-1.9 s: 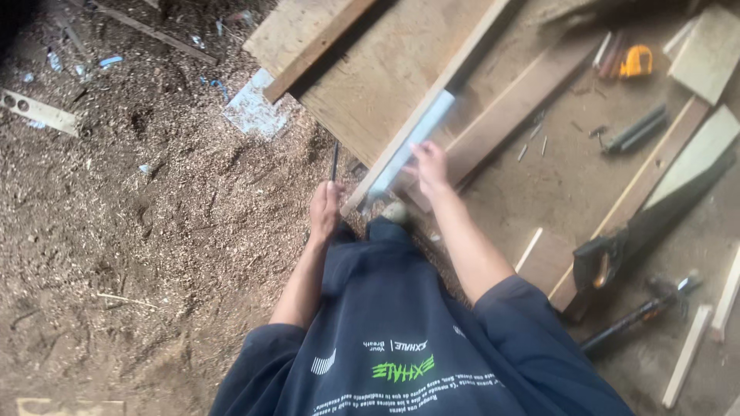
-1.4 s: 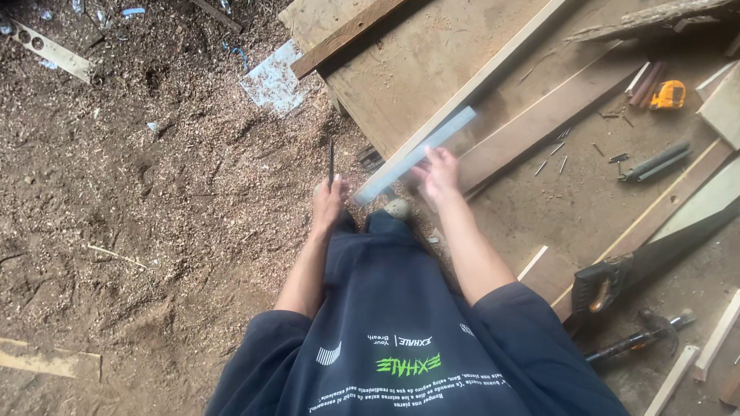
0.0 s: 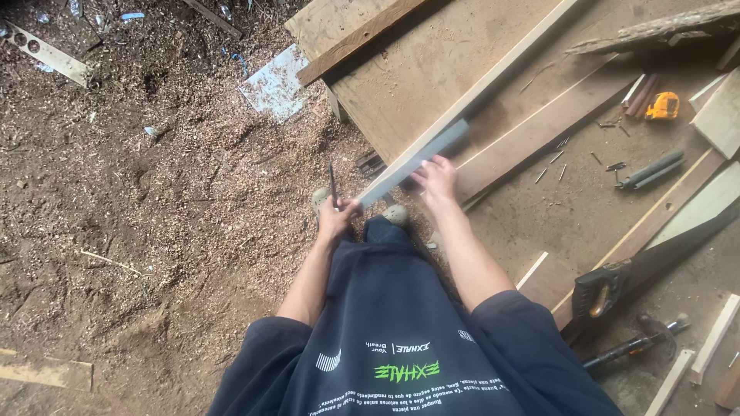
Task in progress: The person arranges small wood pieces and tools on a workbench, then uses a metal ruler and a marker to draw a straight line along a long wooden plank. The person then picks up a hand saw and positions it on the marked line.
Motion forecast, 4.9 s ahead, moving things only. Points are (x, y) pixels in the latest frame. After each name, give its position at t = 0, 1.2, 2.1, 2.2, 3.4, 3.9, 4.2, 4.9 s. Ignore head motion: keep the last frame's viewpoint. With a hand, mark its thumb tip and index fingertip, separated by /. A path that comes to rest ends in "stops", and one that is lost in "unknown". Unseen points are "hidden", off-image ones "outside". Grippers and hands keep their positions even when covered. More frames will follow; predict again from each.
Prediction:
metal ruler: (410, 165) (380, 165) (376, 166) (376, 165) (374, 172) (372, 177) (375, 175) (376, 192)
black marker with pale blue cap: (333, 186) (301, 191) (389, 175) (389, 174) (406, 165) (404, 166) (406, 167) (418, 178)
left hand: (355, 202)/(343, 205) (329, 201)/(314, 204) (368, 179)/(373, 168) (369, 178)/(373, 169) (369, 184)/(361, 166) (327, 220)/(326, 212) (333, 218)/(331, 210) (325, 235)/(324, 228)
right hand: (425, 163)/(431, 154) (387, 166)/(391, 159) (390, 165)/(395, 161) (391, 166)/(395, 162) (401, 155)/(395, 142) (394, 157)/(390, 147) (397, 160)/(393, 153) (403, 177)/(407, 163)

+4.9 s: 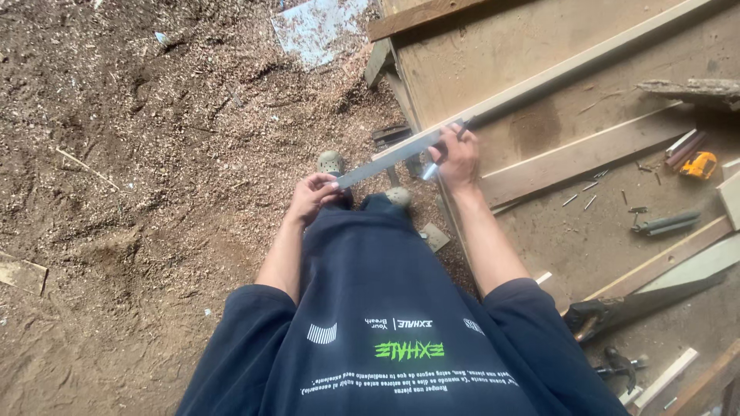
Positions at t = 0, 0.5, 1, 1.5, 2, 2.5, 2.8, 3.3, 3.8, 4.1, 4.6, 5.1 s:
black marker with pale blue cap: (445, 151) (446, 149) (453, 153) (461, 158) (452, 161) stops
left hand: (335, 185)/(335, 178) (354, 179)/(350, 177) (372, 171)/(371, 170) (366, 172)/(365, 174) (359, 177)/(357, 181) (364, 182)/(373, 172) (371, 186)/(375, 177) (375, 181)/(380, 169) (378, 181)/(380, 170) (383, 176)/(385, 166) (393, 169)/(389, 164) (397, 164)/(393, 167)
right hand: (430, 147)/(440, 132) (430, 148)/(439, 136) (437, 146)/(449, 138) (447, 150)/(458, 133) (435, 156)/(448, 144) (434, 158)/(445, 147) (434, 158)/(443, 149) (438, 156)/(445, 146) stops

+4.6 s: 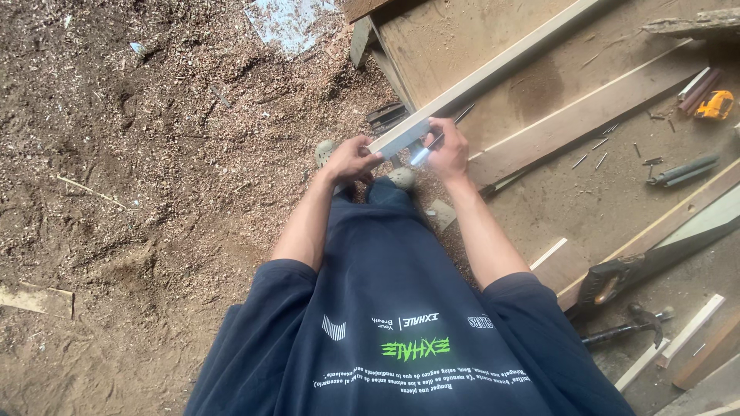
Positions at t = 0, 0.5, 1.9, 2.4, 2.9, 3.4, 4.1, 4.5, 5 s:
black marker with pale blue cap: (439, 136) (439, 137) (457, 108) (449, 99) (459, 99) (456, 99) stops
right hand: (431, 133)/(433, 121) (431, 133)/(433, 122) (439, 104)/(431, 100) (424, 118)/(427, 116) (431, 115)/(435, 113) (427, 118)/(430, 116) stops

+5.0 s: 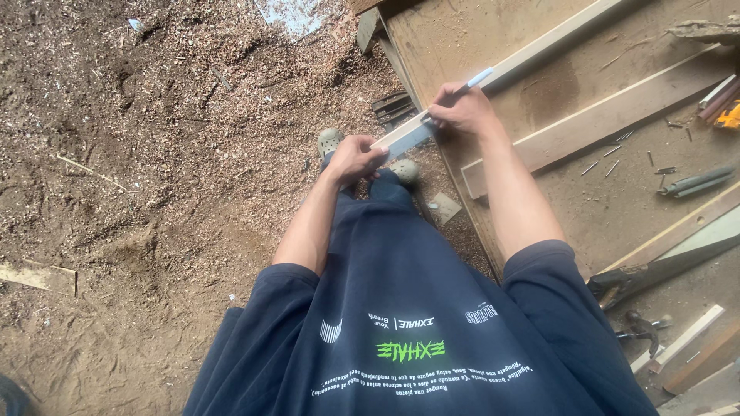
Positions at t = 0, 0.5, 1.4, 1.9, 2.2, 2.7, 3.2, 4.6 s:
black marker with pale blue cap: (459, 92) (460, 92) (463, 93) (464, 94) (464, 93) (461, 94) (462, 94) (424, 156)
right hand: (429, 109)/(434, 109) (429, 109)/(434, 108) (432, 109)/(437, 109) (432, 107)/(436, 108) (431, 106)/(435, 107) (431, 108)/(435, 109) (430, 105)/(434, 107) (417, 139)/(429, 139)

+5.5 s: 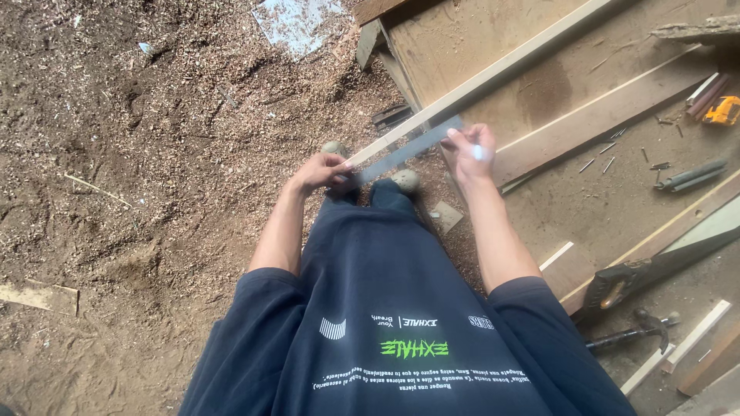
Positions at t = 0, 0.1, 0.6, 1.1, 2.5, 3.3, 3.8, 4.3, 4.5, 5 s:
metal ruler: (402, 154) (402, 151) (408, 140) (407, 141) (407, 143) (407, 140) stops
black marker with pale blue cap: (473, 148) (472, 146) (464, 140) (453, 143) (450, 145) (499, 138) (478, 92) (478, 84) stops
left hand: (351, 165)/(353, 169) (356, 159)/(357, 169) (394, 154)/(383, 145) (394, 153)/(385, 145) stops
right hand: (452, 132)/(467, 131) (452, 131)/(467, 131) (444, 127)/(460, 128) (443, 127)/(456, 129) (441, 127)/(453, 132) (499, 108)/(474, 107) (443, 97)/(449, 100) (445, 89)/(452, 98) (445, 90)/(452, 99) (448, 84)/(453, 95)

